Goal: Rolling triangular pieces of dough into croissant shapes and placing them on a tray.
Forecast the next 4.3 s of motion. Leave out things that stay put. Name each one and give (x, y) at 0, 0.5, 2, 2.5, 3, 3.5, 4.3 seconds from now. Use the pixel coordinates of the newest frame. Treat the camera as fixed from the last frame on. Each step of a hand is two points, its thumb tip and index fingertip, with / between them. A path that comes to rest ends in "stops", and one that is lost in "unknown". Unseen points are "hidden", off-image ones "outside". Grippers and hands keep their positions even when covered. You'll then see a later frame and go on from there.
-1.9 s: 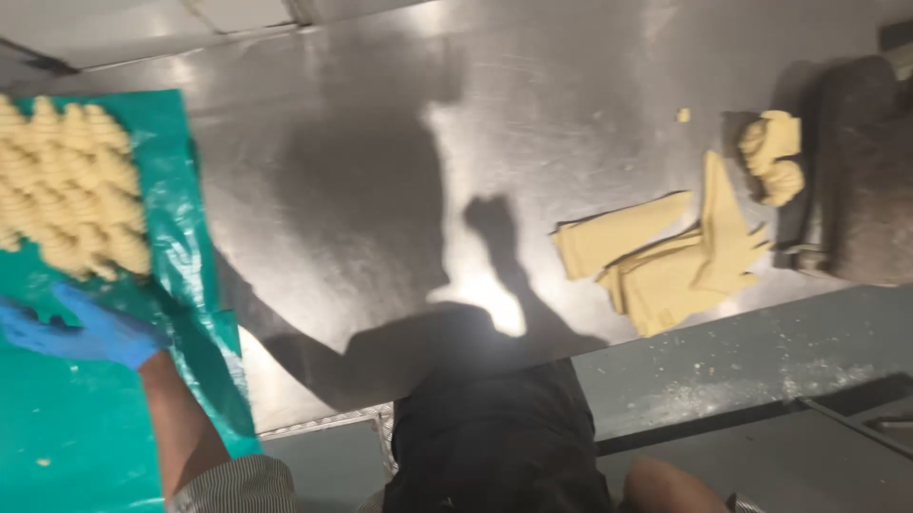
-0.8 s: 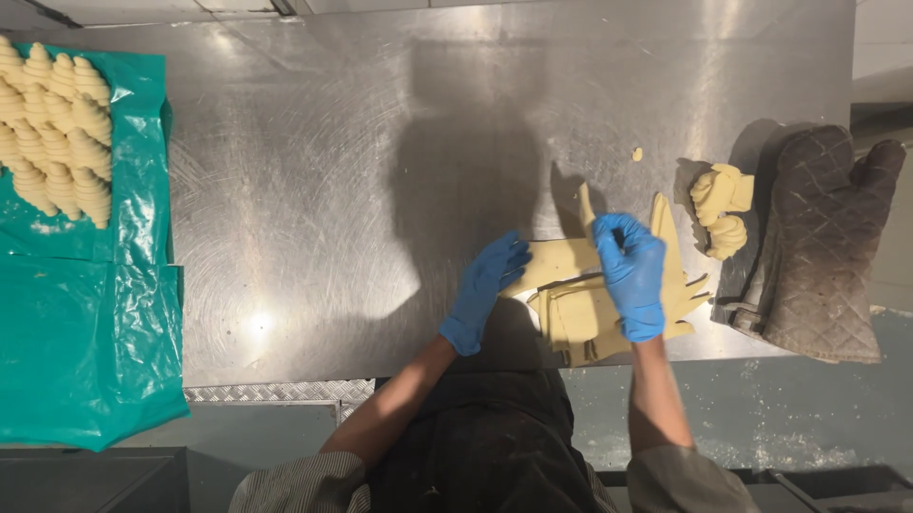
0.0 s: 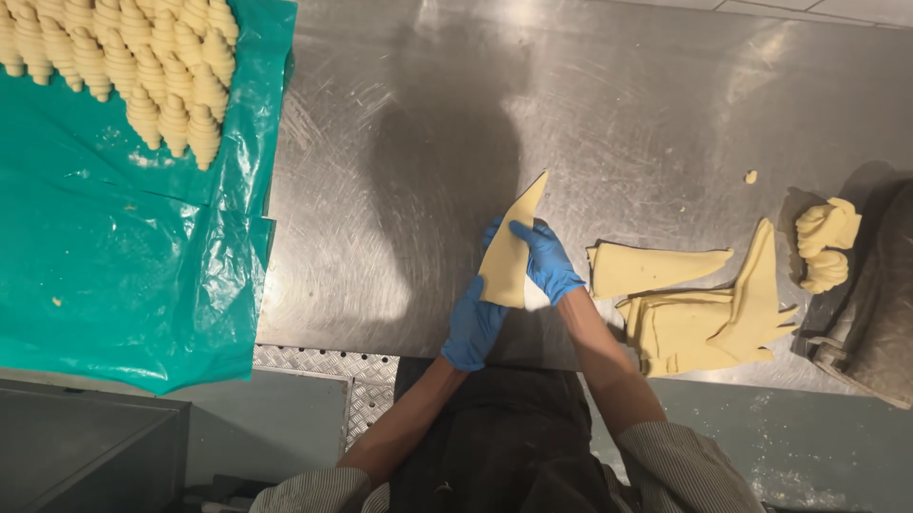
dough triangle (croissant piece): (509, 249) (496, 237) (516, 171) (512, 173) (525, 204) (517, 217) (515, 218)
left hand: (478, 278)/(496, 267) (509, 334)/(500, 284) (517, 325)/(503, 268) (517, 328)/(502, 270) (507, 329)/(494, 272) (485, 349)/(478, 295) (501, 369)/(493, 301)
right hand: (513, 227)/(501, 224) (494, 224)/(487, 221) (552, 17)/(533, 30) outside/(532, 16) (521, 306)/(536, 278) (514, 330)/(529, 298) (483, 340)/(501, 304)

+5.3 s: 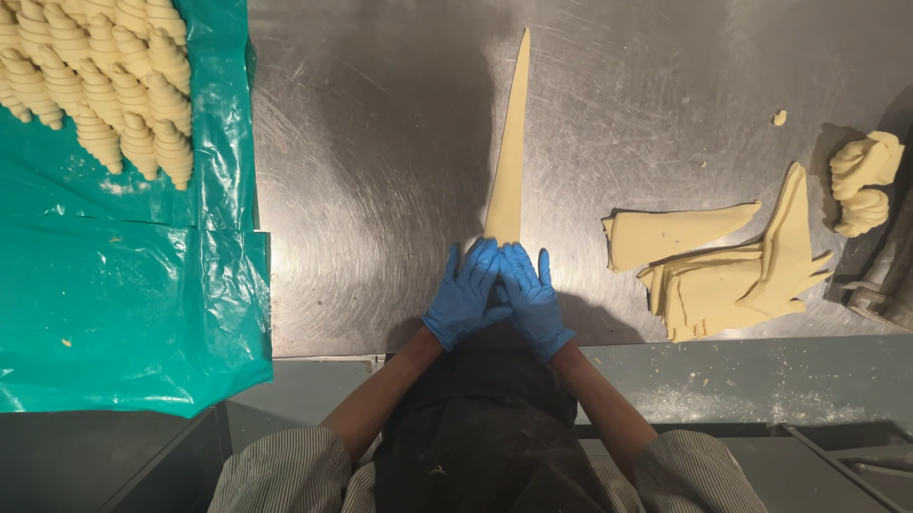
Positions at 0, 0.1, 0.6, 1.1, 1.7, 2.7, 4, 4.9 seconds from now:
dough triangle (croissant piece): (506, 192) (506, 193) (508, 190) (504, 194) (507, 194) (519, 235) (556, 263) (561, 261)
left hand: (513, 309)/(498, 253) (508, 296)/(497, 250) (492, 270)/(500, 255) (495, 265)/(496, 243) (498, 261)/(502, 237) (503, 240)/(511, 217) (546, 282)/(553, 253) (545, 272)/(555, 248)
right hand: (500, 287)/(502, 256) (502, 280)/(502, 255) (507, 273)/(505, 257) (504, 265)/(504, 249) (505, 259)/(506, 238) (519, 253)/(511, 219) (563, 292)/(571, 253) (581, 286)/(602, 271)

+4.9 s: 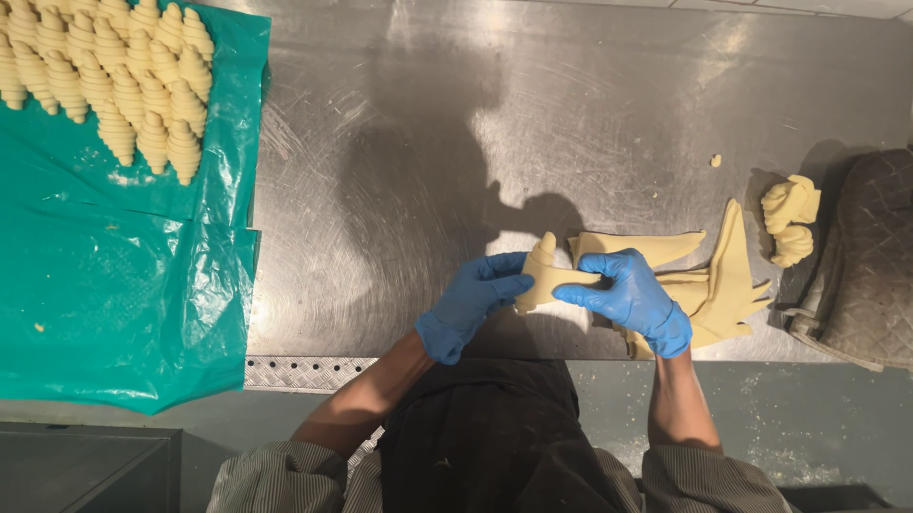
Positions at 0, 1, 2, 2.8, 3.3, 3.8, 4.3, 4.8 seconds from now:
left hand: (525, 281)/(534, 261) (532, 281)/(544, 260) (534, 280)/(545, 257) (534, 271)/(547, 252) (536, 271)/(552, 255) (535, 266)/(552, 250) (540, 268)/(560, 255) (539, 271)/(553, 246)
right hand: (558, 296)/(577, 284) (563, 289)/(578, 281) (564, 284)/(575, 280) (567, 275)/(570, 268) (574, 273)/(576, 266) (572, 270)/(576, 265) (575, 267)/(581, 269) (572, 262)/(578, 265)

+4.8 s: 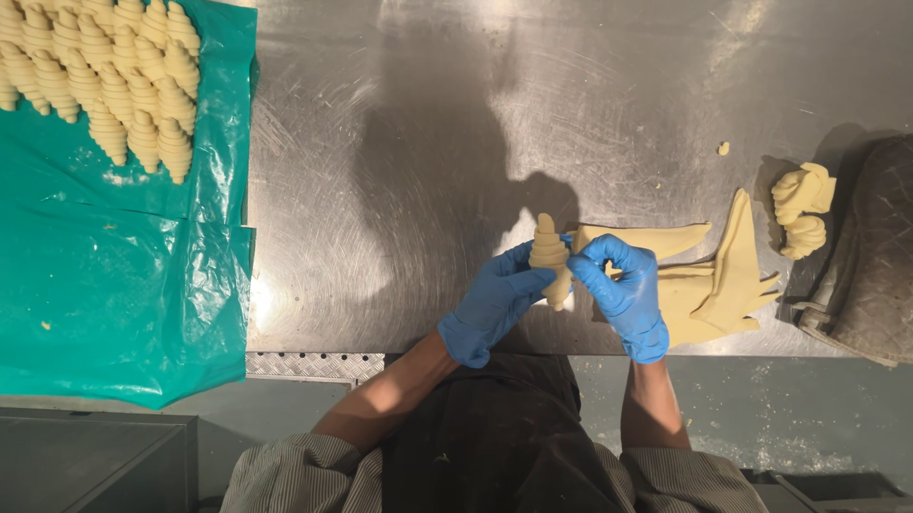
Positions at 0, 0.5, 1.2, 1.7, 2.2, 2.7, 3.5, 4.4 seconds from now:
dough triangle (croissant piece): (549, 258) (539, 252) (450, 238) (94, 130) (154, 158) (147, 155) (144, 159) (157, 172)
left hand: (542, 271)/(556, 246) (532, 262)/(544, 236) (405, 253)/(424, 230) (61, 137)/(25, 115) (93, 155)/(76, 134) (80, 161)/(60, 134) (58, 156)/(42, 135) (60, 170)/(62, 146)
right hand: (575, 263)/(581, 266) (561, 253)/(565, 260) (436, 235)/(433, 225) (394, 210)/(385, 199) (239, 203)/(229, 186) (125, 174)/(74, 145) (54, 156)/(45, 121) (68, 165)/(74, 142)

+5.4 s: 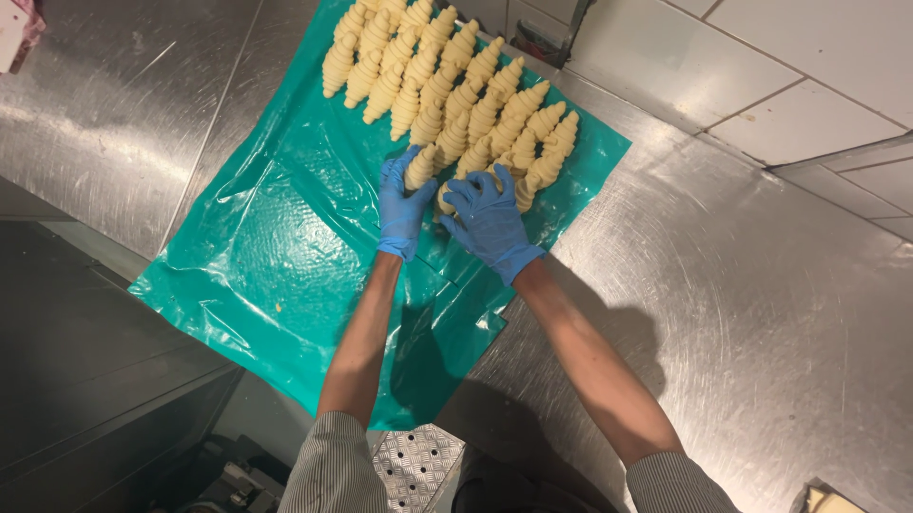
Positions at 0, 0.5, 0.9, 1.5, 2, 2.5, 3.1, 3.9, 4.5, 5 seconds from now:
dough triangle (croissant piece): outside outside outside outside outside outside outside (722, 449) (736, 445) (746, 430)
left hand: (438, 185)/(421, 149) (443, 182)/(419, 143) (439, 187)/(431, 155) (431, 152)/(439, 145) (673, 424)/(675, 394) outside outside (698, 489)/(706, 487) outside/(757, 512) outside/(750, 504)
right hand: (444, 221)/(449, 192) (448, 221)/(450, 197) (452, 221)/(452, 195) (711, 508)/(742, 498) outside outside outside (763, 447)/(748, 436) (762, 440)/(751, 430) (832, 377)/(811, 371)

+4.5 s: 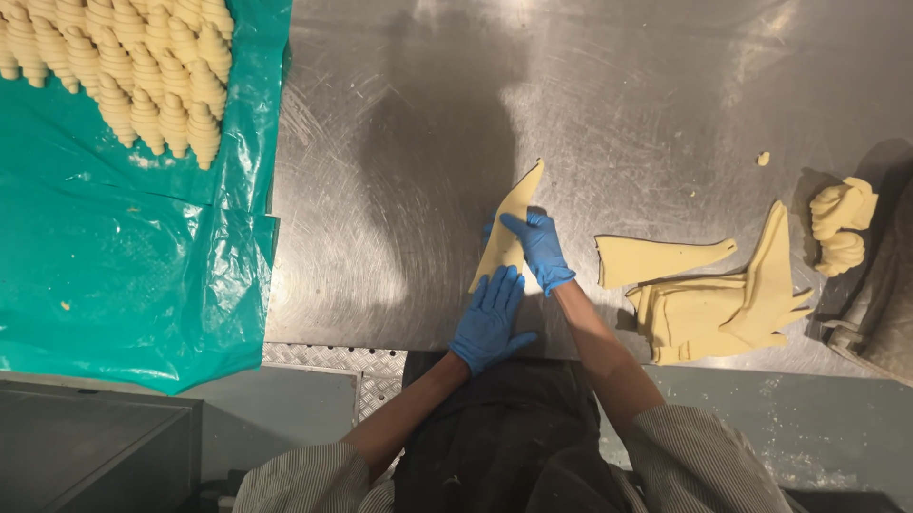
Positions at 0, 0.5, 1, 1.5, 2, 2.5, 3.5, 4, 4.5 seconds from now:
dough triangle (croissant piece): (506, 238) (505, 223) (505, 204) (506, 199) (505, 192) (508, 209) (509, 212) stops
left hand: (535, 337)/(517, 279) (533, 332)/(516, 277) (529, 329)/(512, 277) (529, 325)/(511, 272) (529, 322)/(510, 270) (532, 331)/(516, 276) (502, 340)/(486, 288) (506, 365)/(489, 305) (514, 368)/(497, 306)
right hand: (504, 220)/(498, 217) (514, 135)/(503, 139) (512, 66)/(500, 77) (511, 18)/(500, 30) outside/(501, 3) outside (513, 327)/(527, 291) (511, 341)/(522, 301) (499, 345)/(509, 308)

